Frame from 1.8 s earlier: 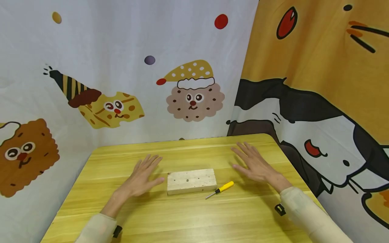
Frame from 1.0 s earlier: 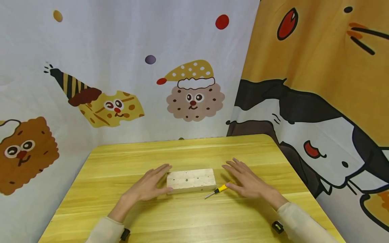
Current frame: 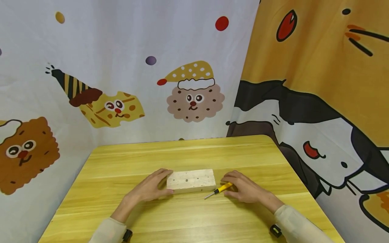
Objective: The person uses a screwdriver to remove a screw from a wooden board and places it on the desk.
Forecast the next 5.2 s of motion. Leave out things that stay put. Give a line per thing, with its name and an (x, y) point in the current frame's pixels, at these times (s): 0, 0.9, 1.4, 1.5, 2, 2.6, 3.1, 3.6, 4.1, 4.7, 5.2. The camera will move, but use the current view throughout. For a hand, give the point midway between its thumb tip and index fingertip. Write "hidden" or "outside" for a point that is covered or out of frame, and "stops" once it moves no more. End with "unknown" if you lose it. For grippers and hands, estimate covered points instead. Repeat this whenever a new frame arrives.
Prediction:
yellow-handled screwdriver: (220, 189) (220, 189) (221, 185) (220, 184) (217, 176) (210, 172) (202, 169) (195, 168) (193, 168) (191, 168) (190, 169)
right hand: (223, 189) (225, 190) (227, 186) (227, 185) (224, 178) (214, 173) (202, 169) (194, 167) (193, 168) (190, 169) (189, 169)

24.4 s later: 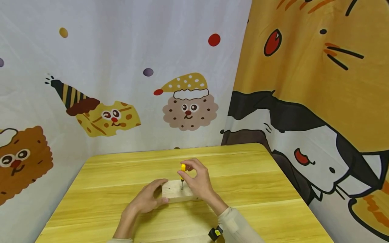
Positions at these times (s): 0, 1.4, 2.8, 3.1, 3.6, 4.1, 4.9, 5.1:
yellow-handled screwdriver: (183, 175) (183, 174) (183, 174) (183, 174) (184, 173) (191, 169) (207, 168) (210, 167)
left hand: (169, 190) (169, 191) (169, 191) (169, 191) (169, 191) (169, 189) (180, 188) (183, 190)
right hand: (179, 168) (179, 168) (180, 168) (181, 168) (182, 167) (192, 162) (210, 160) (212, 160)

